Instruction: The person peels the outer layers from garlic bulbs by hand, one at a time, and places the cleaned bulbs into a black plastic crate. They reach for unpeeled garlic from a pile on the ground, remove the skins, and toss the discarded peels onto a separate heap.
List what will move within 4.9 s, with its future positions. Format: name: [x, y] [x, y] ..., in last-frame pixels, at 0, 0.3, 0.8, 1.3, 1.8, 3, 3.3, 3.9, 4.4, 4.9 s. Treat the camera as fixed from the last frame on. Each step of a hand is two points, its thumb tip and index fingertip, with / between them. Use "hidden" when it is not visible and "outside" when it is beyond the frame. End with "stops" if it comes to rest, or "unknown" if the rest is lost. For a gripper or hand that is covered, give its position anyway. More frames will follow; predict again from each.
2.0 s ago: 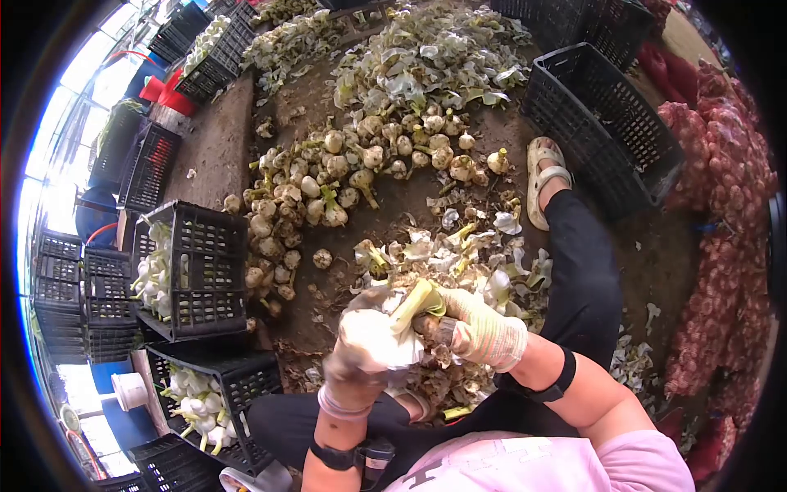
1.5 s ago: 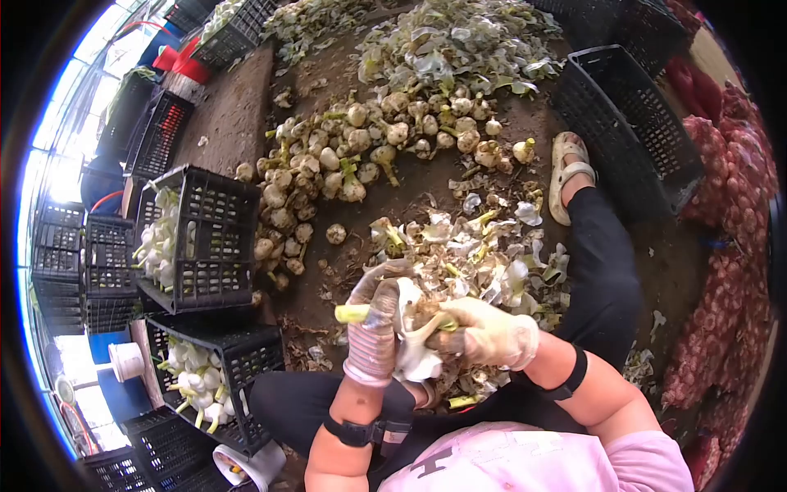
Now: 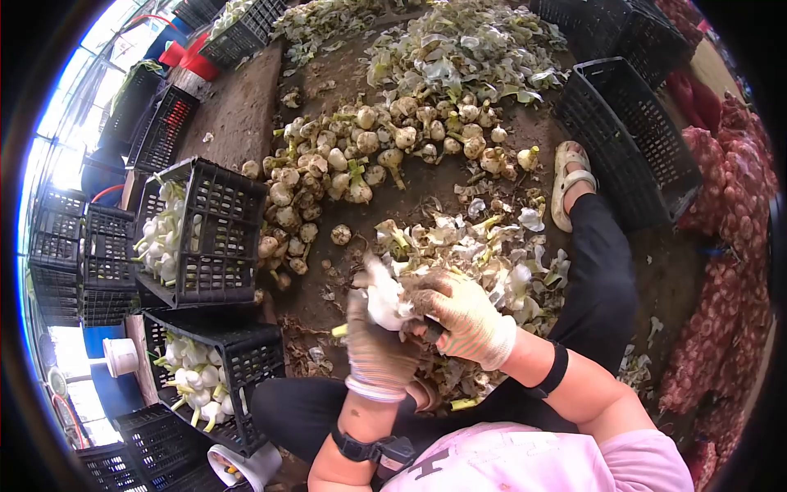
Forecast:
garlic bulb with green stalk: [385, 304] [317, 331] hidden hidden hidden hidden hidden hidden hidden hidden
small round garlic bulb: [341, 234] [341, 234] [341, 234] [382, 256] [457, 333] [429, 317] [434, 324] [439, 314] [433, 292] [435, 330]
left hand: [350, 288]/[384, 276] [276, 327]/[302, 295] [337, 231]/[330, 221] [375, 260]/[385, 246] [475, 363]/[438, 281] [462, 339]/[431, 291] [478, 334]/[428, 295] [470, 326]/[418, 271] [447, 309]/[410, 252] [423, 346]/[430, 290]
right hand: [416, 328]/[405, 288] [428, 285]/[419, 273] [456, 306]/[449, 291] [441, 301]/[453, 283] [470, 279]/[431, 295] [455, 317]/[439, 318] [454, 313]/[439, 319] [461, 298]/[442, 291] [475, 297]/[442, 289] [472, 272]/[459, 252]

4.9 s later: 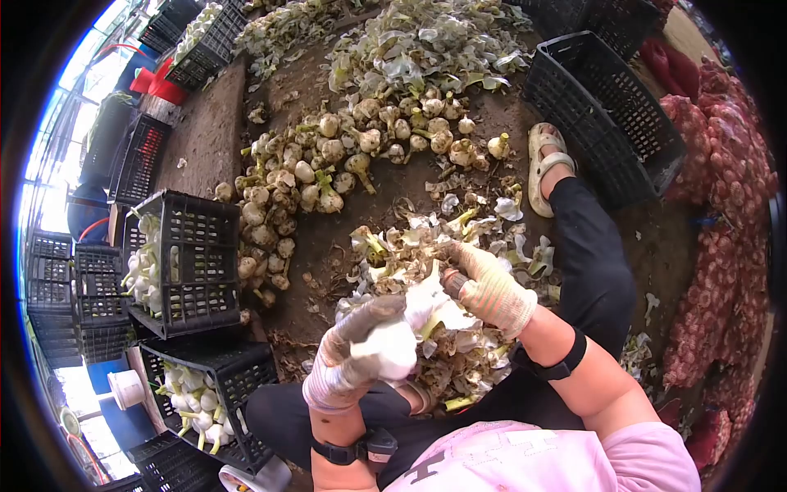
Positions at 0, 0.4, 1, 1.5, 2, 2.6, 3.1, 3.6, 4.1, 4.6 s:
small round garlic bulb: [390, 349] [387, 304] [368, 329] hidden hidden hidden hidden hidden hidden hidden
large garlic bulb with thick green stalk: [330, 202] [330, 202] [330, 202] [330, 202] [327, 192] [415, 237] [401, 350] [382, 298] [359, 382] [377, 340]
left hand: [379, 367]/[388, 305] [394, 316]/[367, 267] [348, 347]/[322, 285] [213, 303]/[222, 290] [342, 195]/[311, 208] [433, 267]/[399, 206] [431, 355]/[381, 302] [425, 325]/[368, 268] [323, 361]/[385, 305] [384, 348]/[388, 290]
right hand: [434, 281]/[422, 258] [418, 296]/[405, 277] [443, 253]/[428, 237] [403, 339]/[413, 322] [404, 308]/[402, 275] [440, 231]/[436, 215] [450, 313]/[409, 300] [424, 327]/[398, 323] [457, 274]/[425, 254] [418, 311]/[401, 290]

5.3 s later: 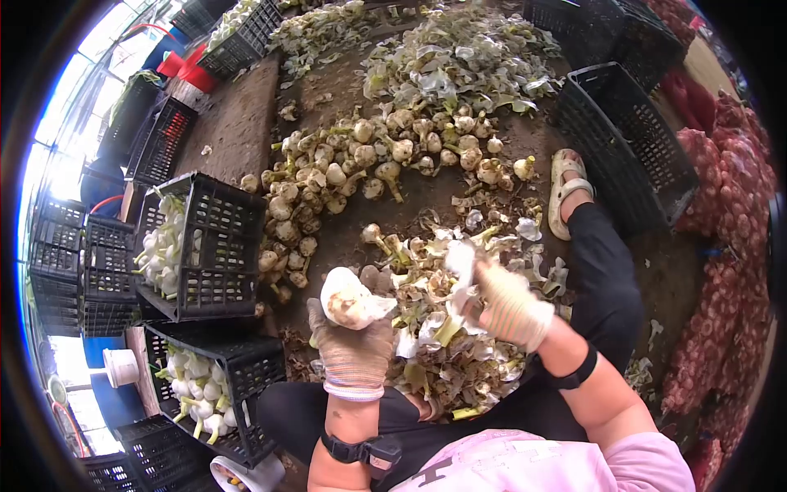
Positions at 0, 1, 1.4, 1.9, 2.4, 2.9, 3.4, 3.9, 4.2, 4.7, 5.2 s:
large garlic bulb with thick green stalk: [349, 300] [390, 307] [392, 319] [370, 360] hidden hidden hidden hidden hidden hidden hidden
garlic bulb with green stalk: [373, 234] [373, 234] [373, 234] [373, 234] [373, 234] [402, 226] [453, 311] [437, 339] [430, 333] [413, 322] [405, 311]
left hand: [313, 296]/[352, 270] [354, 314]/[365, 285] [340, 309]/[377, 278] [318, 358]/[349, 306] [340, 249]/[339, 236] [413, 239]/[406, 217] [453, 328]/[451, 274] [456, 351]/[439, 299] [446, 347]/[425, 296] [431, 326]/[411, 283] [408, 298]/[406, 274]
right hand: [464, 306]/[456, 271] [440, 344]/[431, 315] [446, 297]/[441, 279] [418, 311]/[405, 304] [442, 367]/[436, 353] [476, 302]/[465, 280] [471, 289]/[453, 305] [457, 320]/[443, 326] [451, 311]/[437, 321] [448, 306]/[426, 292] [443, 323]/[418, 309]

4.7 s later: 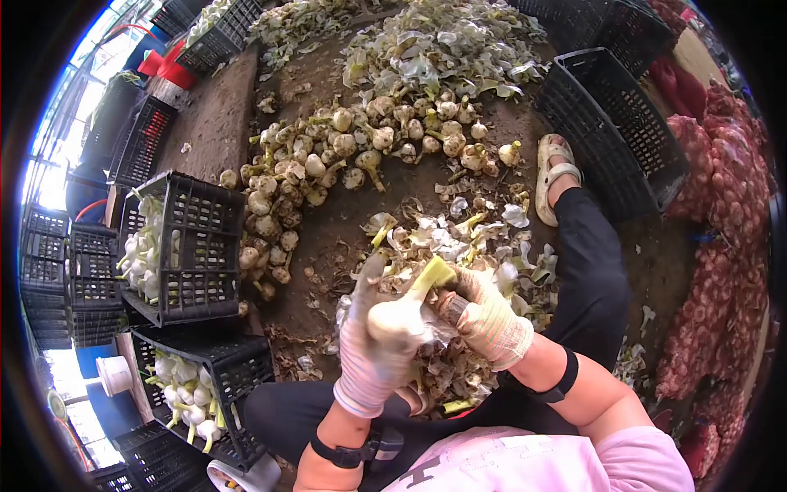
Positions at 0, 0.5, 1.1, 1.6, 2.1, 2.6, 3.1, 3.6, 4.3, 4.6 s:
garlic bulb with green stalk: [395, 320] [386, 307] [390, 338] [389, 300] [260, 311] hidden hidden hidden hidden hidden
garlic bulb with yellow-green stalk: [354, 178] [354, 178] [354, 178] [354, 178] [354, 178] [354, 178] [371, 183] [469, 283] [442, 311] [431, 303]
left hand: [413, 323]/[391, 278] [387, 295]/[386, 268] [363, 311]/[365, 253] [372, 302]/[384, 271] [249, 340]/[232, 315] [333, 204]/[330, 196] [383, 189]/[366, 175] [463, 294]/[481, 251] [446, 325]/[440, 278] [430, 319]/[434, 276]
right hand: [432, 301]/[407, 287] [427, 319]/[401, 304] [421, 335]/[395, 294] [468, 277]/[437, 256] [453, 322]/[434, 313] [466, 319]/[462, 289] [498, 265]/[475, 234] [487, 244]/[458, 267] [457, 280]/[437, 298] [452, 281]/[436, 295]

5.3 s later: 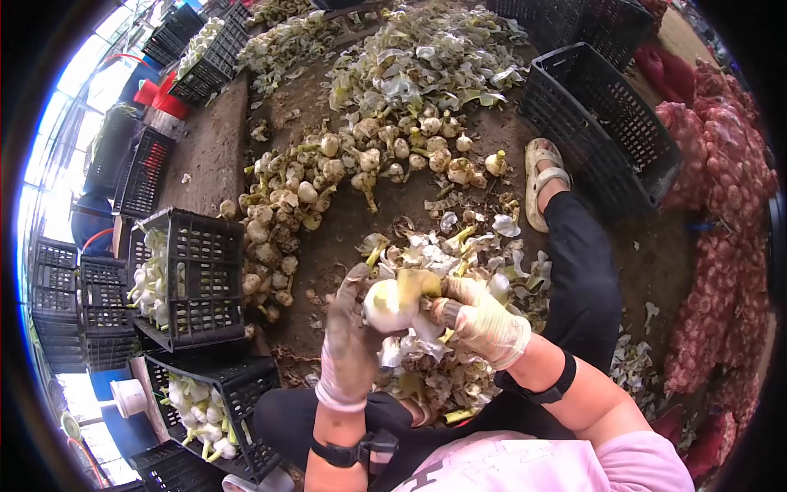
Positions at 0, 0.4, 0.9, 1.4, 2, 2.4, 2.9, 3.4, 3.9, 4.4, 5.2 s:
garlic bulb with yellow-green stalk: [389, 305] [386, 343] [375, 312] [347, 346] hidden hidden hidden hidden hidden hidden hidden
garlic bulb with long green stalk: [364, 182] [364, 182] [364, 182] [364, 182] [364, 182] [367, 181] [423, 241] [425, 371] [384, 331] [394, 295] [402, 350]
left hand: [358, 298]/[378, 273] [354, 315]/[396, 289] [344, 315]/[360, 284] [315, 367]/[297, 310] [292, 225]/[286, 217] [379, 188]/[354, 175] [460, 262]/[404, 213] [451, 377]/[423, 341] [428, 342]/[369, 291] [393, 314]/[380, 270] [415, 349]/[374, 286]
right hand: [426, 315]/[395, 299] [462, 248]/[453, 227] [426, 301]/[400, 285] [444, 269]/[430, 254] [444, 347]/[431, 332] [467, 305]/[449, 273] [474, 250]/[433, 282] [455, 335]/[432, 375] [424, 314]/[399, 304] [431, 322]/[403, 311] [424, 310]/[397, 282]

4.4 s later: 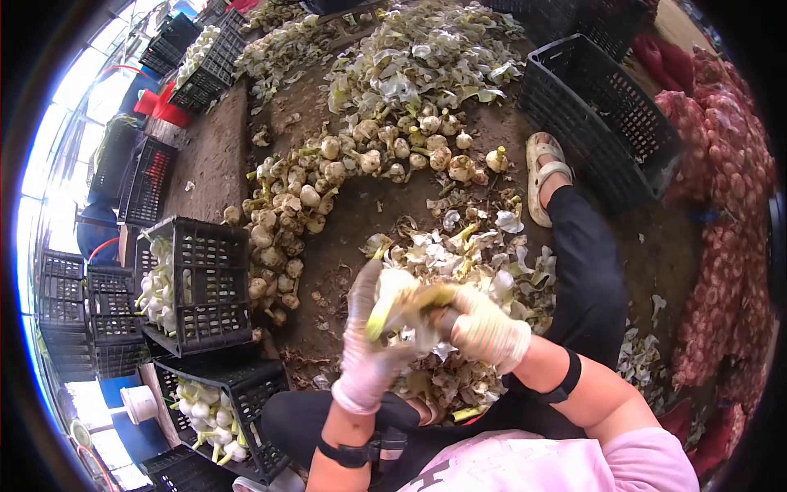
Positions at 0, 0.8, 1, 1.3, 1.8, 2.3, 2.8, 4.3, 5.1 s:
garlic bulb with long green stalk: [393, 295] [402, 350] [385, 310] [371, 351] hidden hidden hidden hidden hidden
large dirt-stained garlic bulb: [461, 169] [461, 169] [461, 169] [461, 169] [461, 169] [461, 169] [420, 278] [390, 329] [196, 369]
left hand: [392, 314]/[380, 271] [415, 349]/[372, 288] [370, 321]/[371, 291] [330, 364]/[335, 342] [228, 322]/[215, 310] [470, 169]/[470, 160] [499, 270]/[463, 203] [369, 314]/[400, 281] [189, 386]/[188, 359]
right hand: [431, 321]/[404, 311] [422, 310]/[397, 282] [448, 272]/[408, 258] [466, 235]/[446, 223] [441, 367]/[440, 342] [512, 275]/[497, 230] [463, 313]/[452, 280] [491, 303]/[462, 280] [461, 347]/[466, 325]

